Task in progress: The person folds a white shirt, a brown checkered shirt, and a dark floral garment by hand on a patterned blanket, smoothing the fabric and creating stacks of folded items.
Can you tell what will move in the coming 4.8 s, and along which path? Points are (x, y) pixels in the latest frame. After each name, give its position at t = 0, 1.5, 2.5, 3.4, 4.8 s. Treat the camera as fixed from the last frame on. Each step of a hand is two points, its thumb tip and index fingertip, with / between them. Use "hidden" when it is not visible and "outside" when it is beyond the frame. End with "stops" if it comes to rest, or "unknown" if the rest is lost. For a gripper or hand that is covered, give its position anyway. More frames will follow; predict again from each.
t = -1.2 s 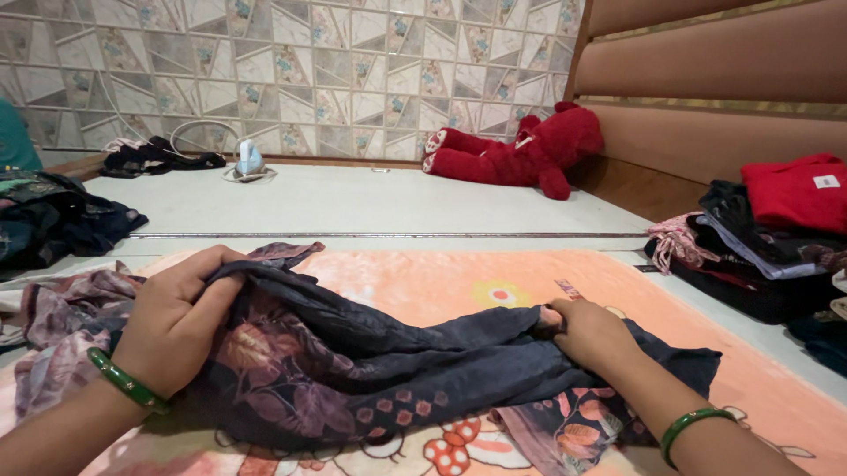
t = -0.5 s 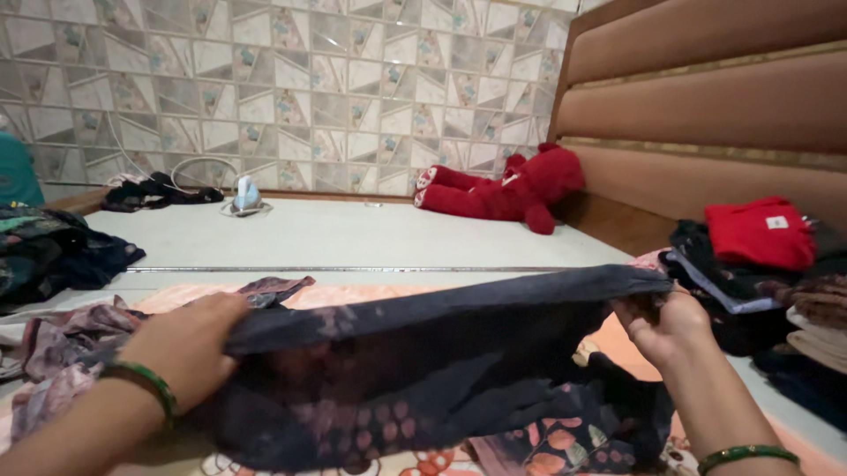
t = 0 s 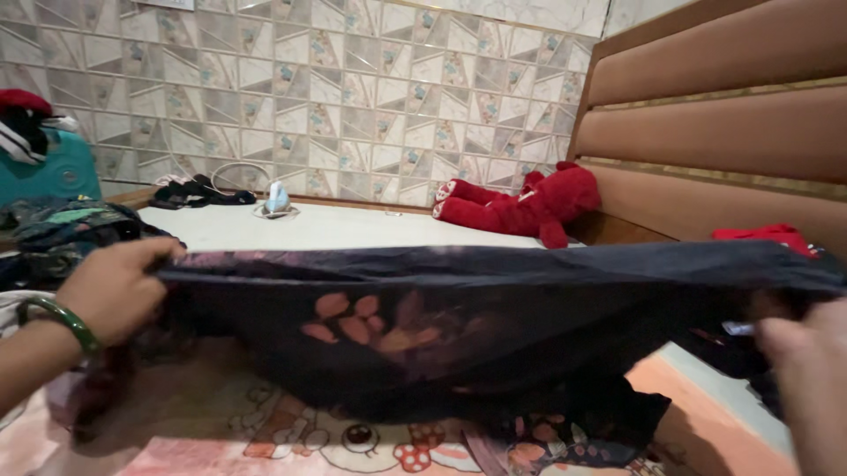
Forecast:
dark floral garment: (410, 331) (403, 339) (406, 335) (435, 369) (400, 350)
left hand: (158, 283)/(179, 272) (379, 431)/(385, 393) (340, 390)/(344, 372) (388, 430)/(393, 420) (404, 404)/(403, 392)
right hand: (802, 265)/(784, 247) (613, 410)/(614, 374) (765, 418)/(744, 418) outside/(839, 429) (412, 422)/(421, 404)

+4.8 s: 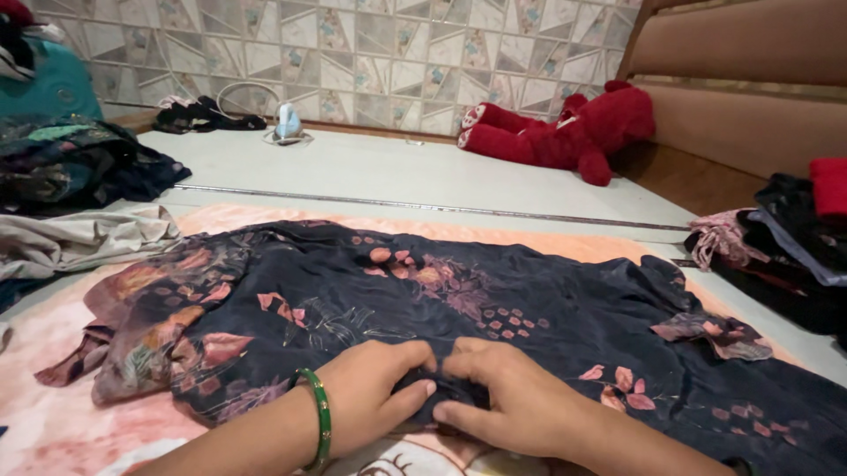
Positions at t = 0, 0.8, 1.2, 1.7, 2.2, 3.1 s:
dark floral garment: (423, 317) (419, 314) (439, 305) (369, 274) (297, 304) (90, 226)
white shirt: (77, 241) (77, 241) (77, 241) (77, 241) (77, 241) outside
left hand: (431, 389)/(428, 371) (427, 419)/(425, 381) (390, 335)/(402, 300) (222, 192)/(244, 171) (181, 163)/(170, 149) outside
right hand: (442, 415)/(452, 390) (448, 391)/(446, 394) (478, 389)/(476, 318) (483, 300)/(475, 294) (246, 267)/(212, 219) outside

